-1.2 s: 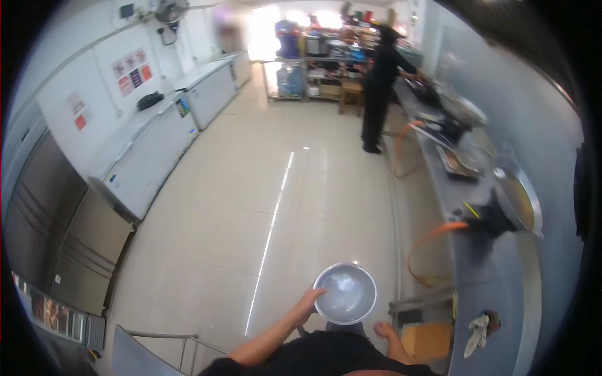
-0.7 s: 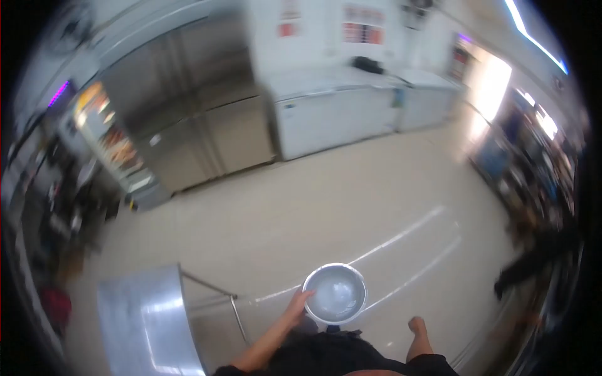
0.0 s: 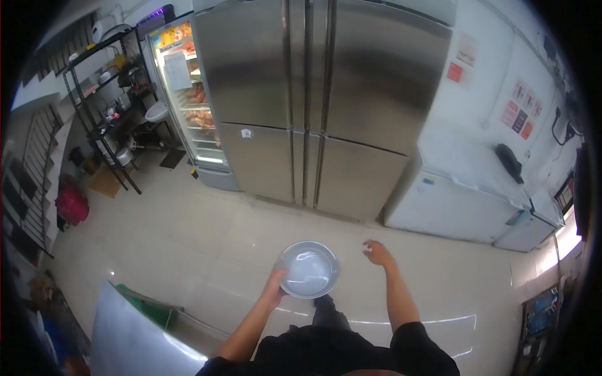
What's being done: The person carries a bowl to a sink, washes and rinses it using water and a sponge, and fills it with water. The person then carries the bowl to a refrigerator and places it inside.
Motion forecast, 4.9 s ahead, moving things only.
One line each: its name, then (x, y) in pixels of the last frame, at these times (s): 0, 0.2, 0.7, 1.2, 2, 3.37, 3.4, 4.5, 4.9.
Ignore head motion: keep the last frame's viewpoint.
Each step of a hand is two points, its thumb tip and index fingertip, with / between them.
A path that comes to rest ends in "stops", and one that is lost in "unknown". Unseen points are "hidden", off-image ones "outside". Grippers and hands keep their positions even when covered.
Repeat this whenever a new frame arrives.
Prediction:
round metal bowl: (308, 270) (287, 213) (271, 140) (317, 119) (340, 107) (359, 102) (360, 102) (382, 82) (383, 80)
stainless steel refrigerator door: (381, 75) (381, 75) (362, 69) (419, 125) (416, 103) stops
left hand: (286, 270)/(290, 267) (268, 215)/(272, 216) (258, 139)/(259, 140) (306, 113)/(310, 120) (332, 106)/(333, 111) (329, 95)/(334, 99) (330, 96)/(334, 100) (324, 149)/(325, 153) (328, 153)/(328, 153)
right hand: (364, 253)/(365, 244) (344, 162)/(344, 152) (304, 82)/(316, 81) (377, 152)/(390, 166) (358, 121)/(361, 111) (371, 110)/(373, 106) (372, 110)/(374, 106) (384, 89)/(390, 88) (385, 87)/(392, 83)

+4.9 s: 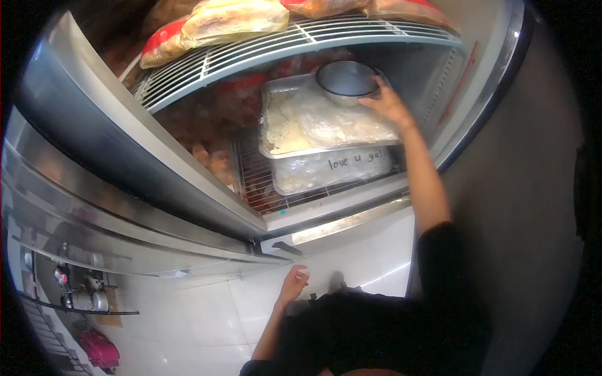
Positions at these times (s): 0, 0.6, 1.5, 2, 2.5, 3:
stainless steel refrigerator door: (513, 202) (513, 202) (320, 255) (319, 66) (319, 66) hidden
left hand: (308, 275)/(306, 269) (293, 285)/(292, 276) (277, 338)/(267, 309) (268, 292)/(248, 276) (338, 352)/(333, 343) (463, 321)/(461, 315)
right hand: (362, 101)/(369, 80) (398, 125)/(411, 115) (318, 334)/(323, 332) (357, 372)/(359, 369) outside outside

